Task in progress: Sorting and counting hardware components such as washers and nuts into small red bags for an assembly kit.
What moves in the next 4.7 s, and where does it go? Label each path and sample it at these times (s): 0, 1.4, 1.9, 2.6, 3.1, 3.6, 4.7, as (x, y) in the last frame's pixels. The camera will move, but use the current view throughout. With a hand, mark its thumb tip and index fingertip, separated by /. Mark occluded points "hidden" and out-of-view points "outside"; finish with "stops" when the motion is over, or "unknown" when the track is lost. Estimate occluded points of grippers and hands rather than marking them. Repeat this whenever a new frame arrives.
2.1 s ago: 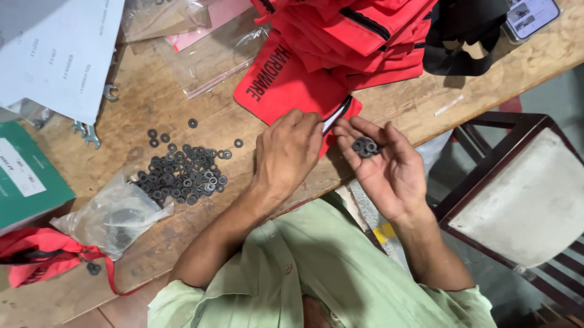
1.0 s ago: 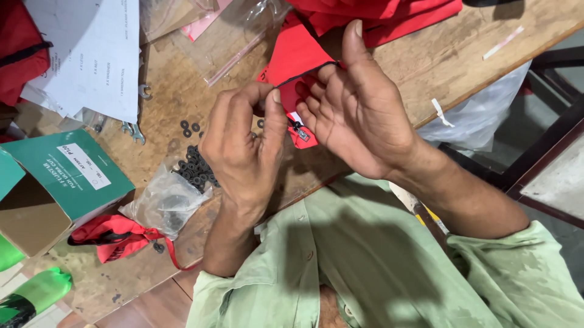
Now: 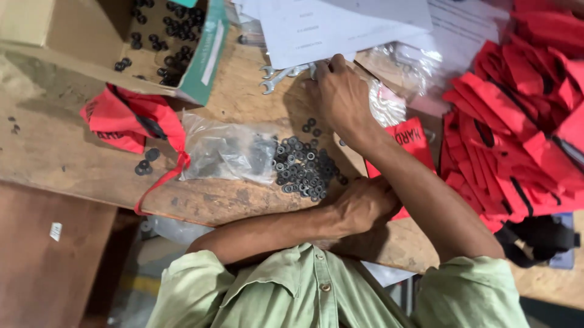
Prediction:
red HARDWARE zipper pouch: (403, 155) (403, 168) (407, 170) (408, 168) (409, 169) (409, 169) (393, 166)
small silver wrench: hidden (443, 209) (434, 229) (426, 218) (422, 219) (419, 218) hidden
left hand: (388, 207)/(399, 197) (406, 207)/(406, 201) (407, 205)/(408, 197) (410, 201)/(408, 195) (409, 203)/(409, 197) (408, 204)/(408, 198) (417, 208)/(419, 198)
right hand: (311, 85)/(321, 67) (451, 247)/(459, 228) (447, 256)/(455, 247) (442, 240)/(450, 235) (437, 238)/(445, 233) (431, 233)/(439, 230) (403, 229)/(406, 206)

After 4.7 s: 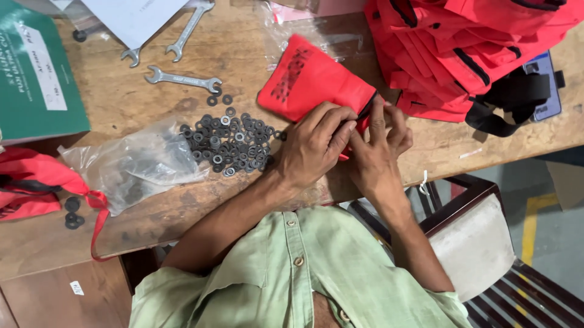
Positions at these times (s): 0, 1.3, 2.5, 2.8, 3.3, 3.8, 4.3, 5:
red HARDWARE zipper pouch: (315, 87) (329, 76) (275, 124) stops
teal cardboard box: (38, 77) (38, 77) (38, 77) (38, 77) (22, 56) outside outside outside
left hand: (352, 125)/(350, 114) (369, 119)/(365, 108) (308, 129)/(310, 106) (255, 155)/(249, 144) outside outside (1, 110)/outside outside
right hand: (355, 149)/(349, 124) (360, 146)/(361, 105) (139, 85)/(81, 63) (24, 118)/outside outside outside (25, 69)/outside (64, 55)/(8, 7)

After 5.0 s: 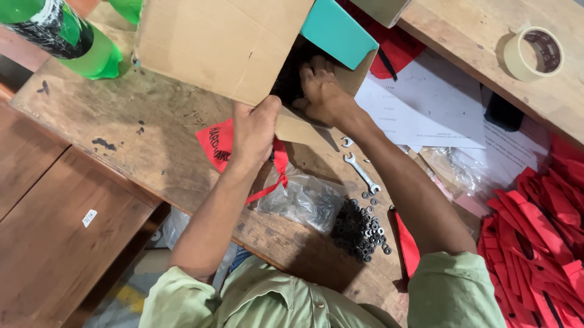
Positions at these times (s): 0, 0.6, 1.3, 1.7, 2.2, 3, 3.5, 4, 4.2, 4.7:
teal cardboard box: (297, 68) (313, 70) (318, 67) (310, 63) (321, 66) (336, 74) (333, 72) (337, 68) (338, 71) (324, 68)
left hand: (276, 100)/(276, 97) (285, 105)/(280, 112) (281, 104)/(280, 108) (282, 99)/(278, 79) (283, 93)/(281, 55) (296, 91)/(294, 39) (293, 88)/(290, 35) (292, 78)/(294, 37) (292, 79)/(297, 40) (285, 77)/(277, 37)
right hand: (300, 103)/(306, 72) (301, 96)/(291, 62) (303, 101)/(295, 95) (305, 104)/(296, 97) (313, 112)/(298, 104) (348, 107)/(333, 97) (361, 119)/(347, 101) (364, 122)/(361, 110) (364, 120)/(357, 103) (364, 133)/(353, 114)

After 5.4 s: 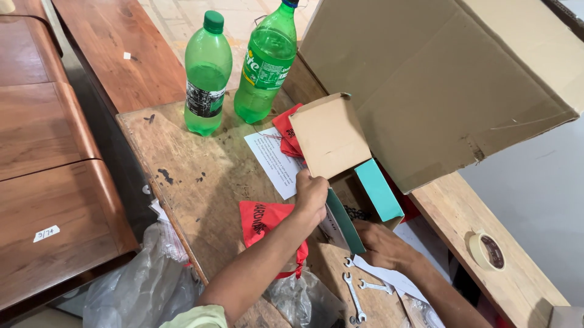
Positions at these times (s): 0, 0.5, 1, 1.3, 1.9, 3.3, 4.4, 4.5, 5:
teal cardboard box: (354, 196) (351, 197) (340, 202) (335, 205) (338, 196) hidden hidden hidden hidden
handful of black nuts: hidden hidden (375, 216) (400, 221) (375, 282) (336, 275) (329, 281) stops
left hand: (324, 184)/(328, 173) (323, 182)/(325, 175) (322, 187)/(321, 184) (312, 183)/(308, 176) (340, 254)/(362, 254) (333, 246)/(357, 250) (329, 252)/(354, 259) stops
right hand: (361, 253)/(349, 243) (365, 249)/(363, 243) (363, 212)/(361, 222) (410, 206)/(398, 217) (392, 268)/(383, 269) (348, 294)/(355, 278) (351, 283)/(356, 270) (348, 286)/(355, 272) (348, 287)/(355, 278)

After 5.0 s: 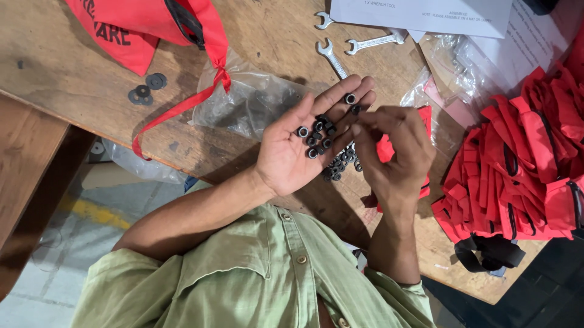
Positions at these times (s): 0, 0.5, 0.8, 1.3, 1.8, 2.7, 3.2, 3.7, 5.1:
handful of black nuts: (319, 134) (319, 133) (320, 136) (326, 134) (324, 134) (334, 122) (333, 122) (333, 121) (337, 113)
left hand: (308, 94)/(358, 79) (306, 94)/(357, 78) (309, 95)/(361, 82) (313, 95)/(366, 82) (315, 94)/(367, 82) (315, 91)/(368, 77) (315, 93)/(368, 76) (314, 89)/(369, 73) (301, 87)/(365, 64)
right hand: (356, 129)/(365, 116) (342, 140)/(347, 127) (381, 104)/(385, 98) (345, 144)/(342, 117) (388, 116)/(396, 106) (322, 167)/(331, 144) (314, 168)/(328, 141) (310, 166)/(322, 134) (310, 167)/(313, 125)

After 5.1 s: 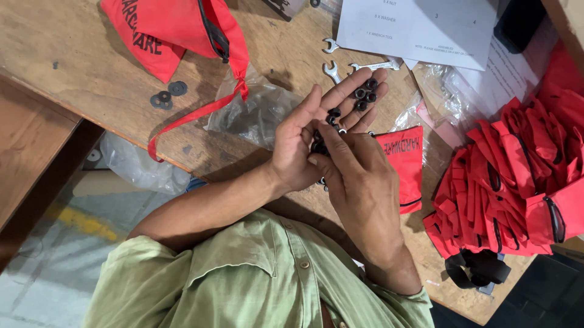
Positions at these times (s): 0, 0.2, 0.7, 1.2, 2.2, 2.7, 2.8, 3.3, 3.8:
handful of black nuts: (343, 112) (345, 109) (342, 106) (340, 105) (340, 93) (339, 100) (343, 100) (363, 99) (365, 102)
left hand: (314, 85)/(370, 70) (311, 85)/(369, 69) (304, 81)/(361, 66) (302, 79)/(359, 65) (300, 72)/(354, 57) (296, 75)/(355, 60) (299, 73)/(359, 59) (322, 71)/(383, 63) (324, 72)/(385, 65)
right hand: (317, 161)/(322, 122) (319, 161)/(317, 124) (320, 171)/(316, 142) (320, 173)/(305, 145) (360, 108)/(355, 95) unknown

